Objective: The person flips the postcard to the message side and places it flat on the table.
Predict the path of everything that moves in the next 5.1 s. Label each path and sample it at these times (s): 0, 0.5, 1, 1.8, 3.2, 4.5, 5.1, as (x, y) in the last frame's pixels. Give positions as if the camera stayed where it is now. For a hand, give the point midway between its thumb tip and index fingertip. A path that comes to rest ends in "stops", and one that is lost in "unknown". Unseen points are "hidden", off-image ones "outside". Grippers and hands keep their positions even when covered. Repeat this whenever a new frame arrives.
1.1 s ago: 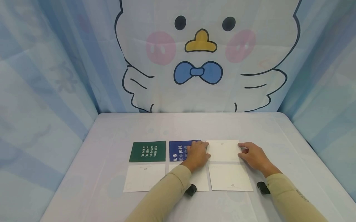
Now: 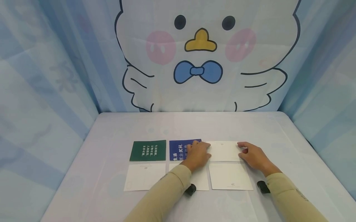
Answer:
blue postcard with white back: (186, 150) (186, 150) (186, 150) (186, 150) (185, 144) (188, 141) (187, 145)
left hand: (211, 149) (210, 143) (196, 140) (177, 151) (173, 143) (173, 137) (174, 143)
right hand: (239, 148) (238, 146) (215, 144) (200, 150) (202, 142) (206, 137) (204, 142)

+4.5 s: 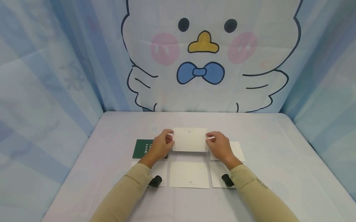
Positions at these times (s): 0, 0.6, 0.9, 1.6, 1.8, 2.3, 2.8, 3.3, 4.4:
blue postcard with white back: (190, 140) (189, 144) (189, 146) (188, 150) stops
left hand: (175, 136) (176, 142) (176, 144) (176, 147) (176, 147) (176, 148) (177, 148) (178, 146) (142, 150)
right hand: (208, 137) (206, 141) (205, 144) (204, 148) (204, 148) (203, 148) (203, 147) (200, 146) (163, 148)

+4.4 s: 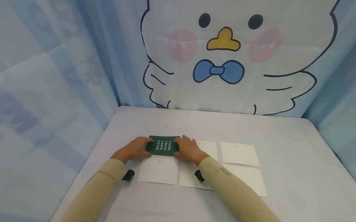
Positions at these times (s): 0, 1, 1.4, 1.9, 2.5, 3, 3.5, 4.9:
green postcard with white back: (163, 146) (164, 142) (163, 142) (163, 140) (164, 137) (165, 139) (164, 144) (164, 146)
left hand: (154, 147) (152, 143) (150, 139) (149, 135) (148, 132) (151, 136) (152, 140) (152, 143)
right hand: (175, 147) (175, 143) (178, 141) (179, 139) (183, 133) (181, 137) (180, 143) (179, 145)

